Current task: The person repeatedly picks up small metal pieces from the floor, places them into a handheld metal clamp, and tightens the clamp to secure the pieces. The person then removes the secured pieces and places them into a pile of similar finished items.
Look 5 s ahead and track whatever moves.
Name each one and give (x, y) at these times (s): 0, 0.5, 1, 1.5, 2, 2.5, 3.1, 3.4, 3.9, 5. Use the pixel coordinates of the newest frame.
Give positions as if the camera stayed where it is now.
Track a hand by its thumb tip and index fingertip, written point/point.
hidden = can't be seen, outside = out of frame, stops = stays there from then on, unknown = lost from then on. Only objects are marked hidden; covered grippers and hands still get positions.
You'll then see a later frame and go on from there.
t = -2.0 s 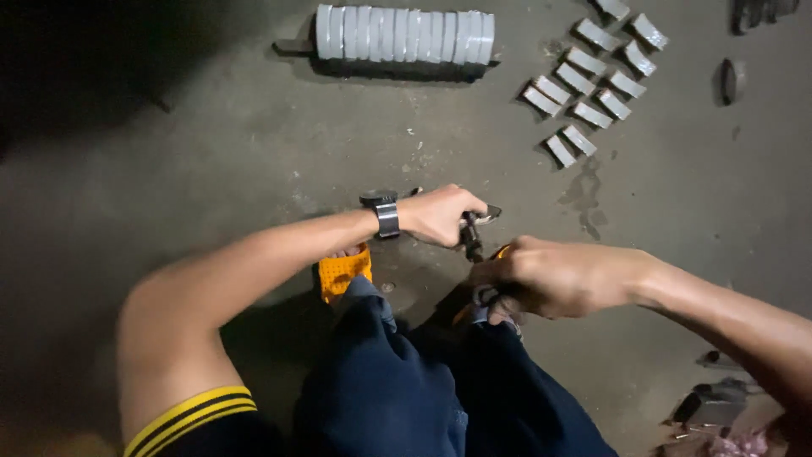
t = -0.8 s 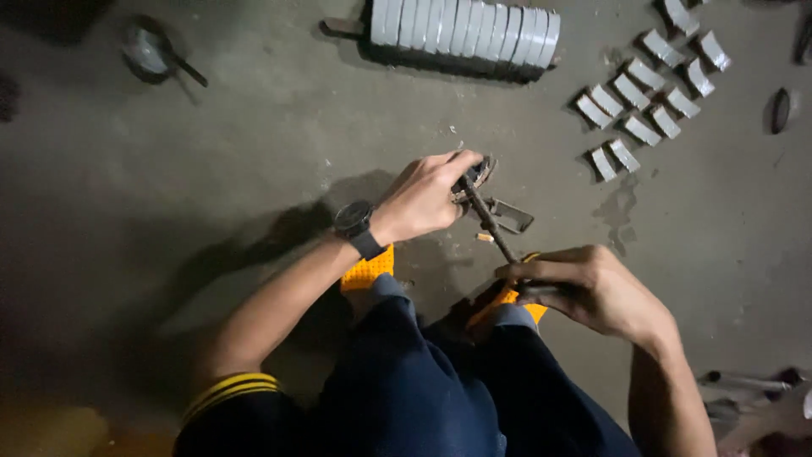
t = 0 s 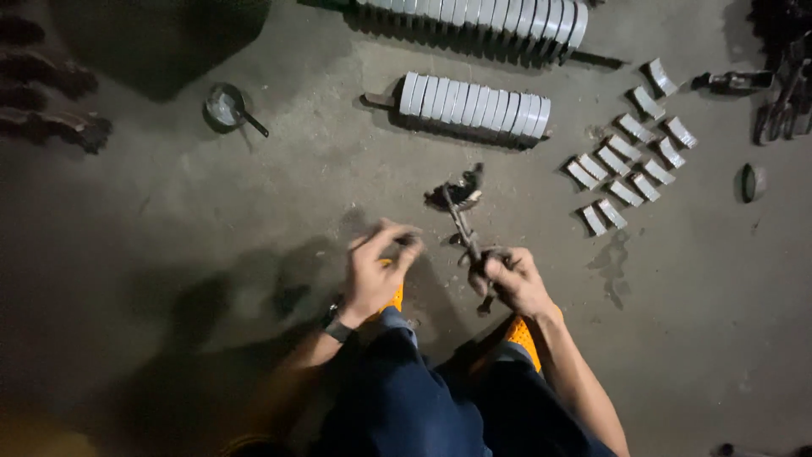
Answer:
screw clamp holding a brake shoe: (455, 201) (432, 222) (105, 26) hidden hidden hidden hidden hidden hidden hidden
dark narrow screw clamp: (487, 279) (461, 293) (439, 272) (437, 279) (451, 277) stops
screw clamp with shiny bolt head: (733, 83) (733, 83) (733, 83) (733, 83) (733, 83) (733, 83) (737, 172) (574, 231) (450, 219) (496, 145)
dark curved brake shoe: hidden hidden hidden hidden hidden (311, 193) (457, 229) (549, 251) (442, 229) (500, 197)
left hand: (420, 242)/(417, 232) (447, 267)/(443, 274) (117, 76)/(104, 69) outside (226, 69)/(225, 58) (336, 204)/(326, 184) (533, 265)/(514, 226) (588, 250)/(586, 260) (457, 231)/(460, 222) (505, 208)/(497, 219)
right hand: (480, 259)/(486, 283) (447, 290)/(456, 310) (445, 283)/(426, 260) (476, 298)/(479, 290) (619, 260)/(622, 256) (792, 183)/(811, 174) (802, 170)/(790, 159) (589, 226)/(597, 221) (538, 186)/(554, 162) (543, 259)/(558, 262)

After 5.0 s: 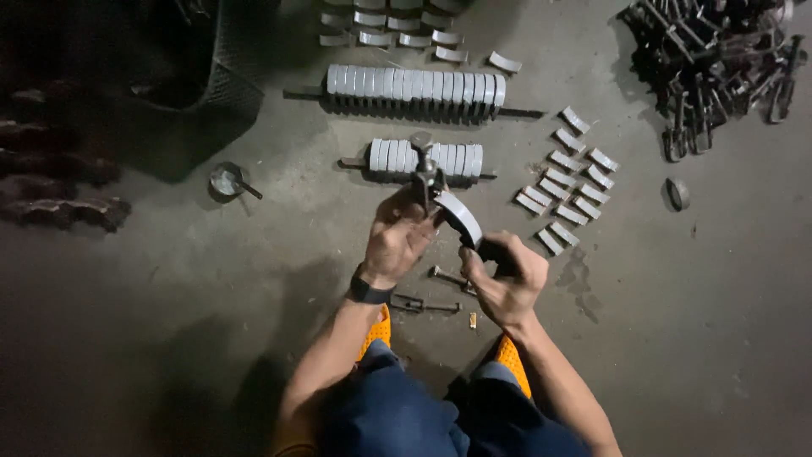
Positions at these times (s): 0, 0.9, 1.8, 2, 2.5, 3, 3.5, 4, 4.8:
screw clamp with shiny bolt head: (425, 171) (440, 210) (407, 235) (411, 218) (443, 206) (475, 231) (466, 222) (421, 217) (427, 201)
dark curved brake shoe: (421, 201) (429, 224) (408, 237) (402, 220) (409, 215) (430, 231) (424, 221) (428, 226) (422, 203)
gray curved brake lining: (459, 216) (429, 201) (409, 226) (401, 208) (401, 195) (416, 214) (410, 203) hidden hidden
small curved metal plate: (551, 241) (551, 241) (551, 222) (556, 224) (459, 229) (440, 219) (431, 208) hidden hidden
left hand: (429, 210)/(420, 215) (415, 199)/(437, 199) (398, 225)/(418, 217) (392, 207)/(410, 195) (402, 204)/(419, 184) (431, 226)/(433, 217) (421, 207)/(426, 208) (419, 207)/(423, 207) (410, 194)/(417, 192)
right hand: (463, 245)/(475, 246) (430, 213)/(434, 199) (537, 239)/(538, 220) (543, 233)/(544, 228) (452, 246)/(476, 244) (438, 246)/(456, 239) (447, 246)/(473, 208) (501, 199)/(514, 157) (501, 223)/(520, 212)

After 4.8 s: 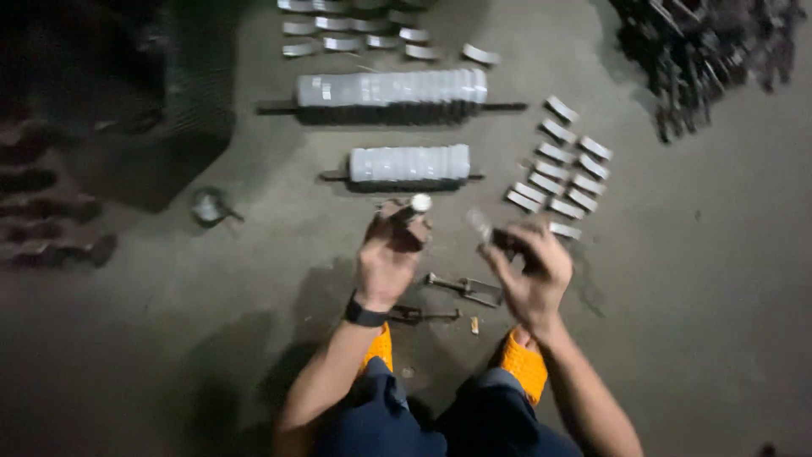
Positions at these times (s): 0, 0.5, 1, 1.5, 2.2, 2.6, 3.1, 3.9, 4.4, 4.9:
screw clamp with shiny bolt head: (411, 216) (411, 222) (422, 228) (409, 246) (422, 231) (422, 228) (433, 230) (443, 247) (442, 262) (404, 264)
dark curved brake shoe: (401, 225) (396, 231) (406, 237) (398, 240) (392, 232) (386, 227) (396, 227) (432, 228) (441, 242) (397, 270)
small curved metal plate: hidden (375, 220) (390, 221) (387, 227) (384, 221) (387, 218) (398, 218) hidden hidden hidden
left hand: (388, 216)/(394, 213) (384, 219)/(399, 203) (395, 223)/(407, 213) (392, 237)/(406, 224) (398, 231)/(401, 222) (403, 228)/(403, 221) (414, 228)/(416, 220) (437, 262)/(431, 224) (425, 267)/(436, 232) (421, 275)/(415, 269)
right hand: (485, 241)/(504, 228) (402, 254)/(414, 239) (409, 242)/(399, 209) (413, 257)/(433, 241) (445, 244)/(457, 219) (442, 232)/(460, 223) (449, 236)/(461, 232) (465, 251)/(468, 271) (454, 270)/(455, 276) (474, 266)/(473, 284)

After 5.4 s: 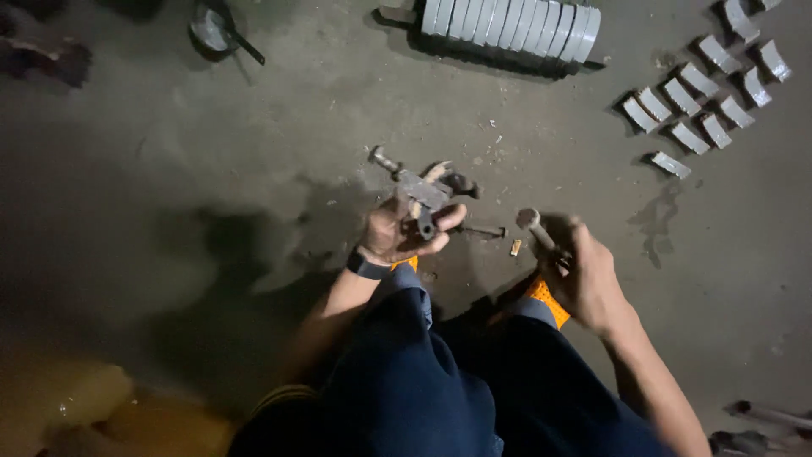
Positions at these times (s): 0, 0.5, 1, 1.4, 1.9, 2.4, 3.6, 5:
dark narrow screw clamp: (472, 230) (472, 230) (472, 230) (474, 230) (672, 283) (595, 289) (589, 248) (573, 253)
wide-frame screw clamp: (548, 244) (546, 259) (566, 184) (577, 187) stops
screw clamp with shiny bolt head: (414, 184) (444, 187) (460, 210) (462, 237) (526, 262) (540, 257) (537, 207) (559, 238)
dark curved brake shoe: (441, 197) (471, 201) (440, 202) (444, 225) (522, 238) (544, 242) (526, 192) (552, 225)
gray curved brake lining: (431, 178) (465, 181) hidden hidden hidden hidden hidden hidden
small curved metal plate: hidden hidden (452, 184) (451, 209) (534, 232) (562, 240) (541, 179) (568, 213)
left hand: (403, 184)/(448, 168) (434, 181)/(492, 167) (473, 227)/(473, 201) (480, 254)/(460, 209) (516, 259)/(540, 224) (537, 264)/(566, 238) (540, 215)/(550, 183) (558, 235)/(558, 223)
right hand: (534, 249)/(548, 238) (563, 268)/(559, 255) (561, 202)/(575, 180) (457, 228)/(459, 210) (637, 276)/(620, 230) (598, 308)/(545, 271) (560, 245)/(557, 203) (558, 271)/(550, 260)

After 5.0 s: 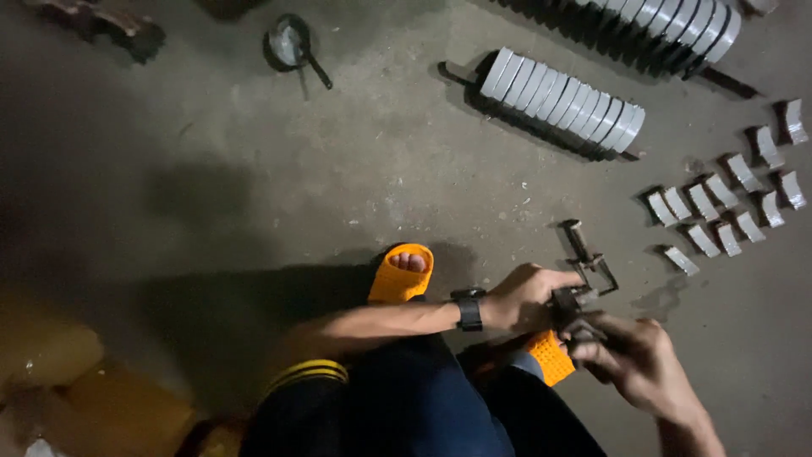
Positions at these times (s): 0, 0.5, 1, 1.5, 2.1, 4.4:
dark narrow screw clamp: (591, 345) (575, 278) (573, 290) (589, 322) (536, 343) (491, 254)
screw clamp with shiny bolt head: (571, 317) (568, 243) (549, 257) (603, 276) (577, 273) hidden
dark curved brake shoe: (566, 303) (557, 229) (549, 227) (598, 245) (581, 249) hidden
small curved metal plate: (584, 296) (572, 221) (557, 227) (613, 257) (566, 267) hidden
left hand: (571, 315)/(572, 302) (561, 248)/(571, 224) (519, 235)/(549, 210) (498, 278)/(502, 245) (527, 275)/(521, 285) (423, 182)/(414, 167)
right hand: (569, 354)/(561, 340) (555, 285)/(558, 260) (550, 281)/(568, 268) (603, 293)/(592, 305) (584, 298)/(553, 306) outside

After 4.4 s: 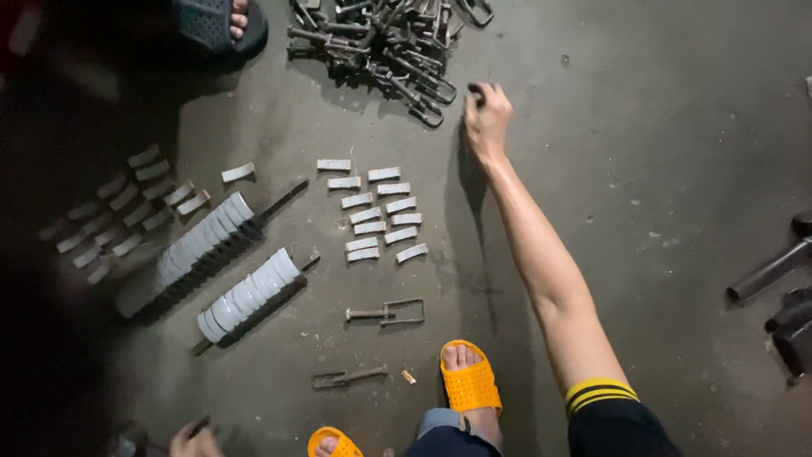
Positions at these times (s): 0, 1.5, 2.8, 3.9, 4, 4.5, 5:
small curved metal plate: (411, 253) (411, 253) (411, 253) (411, 253) (406, 254) (320, 301) (262, 387)
long-bolt screw clamp: hidden (247, 420) (183, 389) (233, 402) (237, 399) (209, 397) outside
dark curved brake shoe: (198, 428) (245, 454) (174, 451) (216, 411) (218, 409) (189, 425) outside
gray curved brake lining: hidden hidden (172, 436) (208, 403) (211, 402) (182, 415) outside
left hand: (219, 429)/(211, 426) (255, 450)/(262, 453) (184, 449)/(142, 420) (202, 418)/(214, 389) (204, 417)/(218, 390) (172, 429)/(179, 405) outside/(131, 456)
right hand: (469, 96)/(468, 88) (281, 324)/(280, 313) outside (355, 292)/(322, 264) (377, 286)/(353, 261) (254, 367)/(261, 367) outside

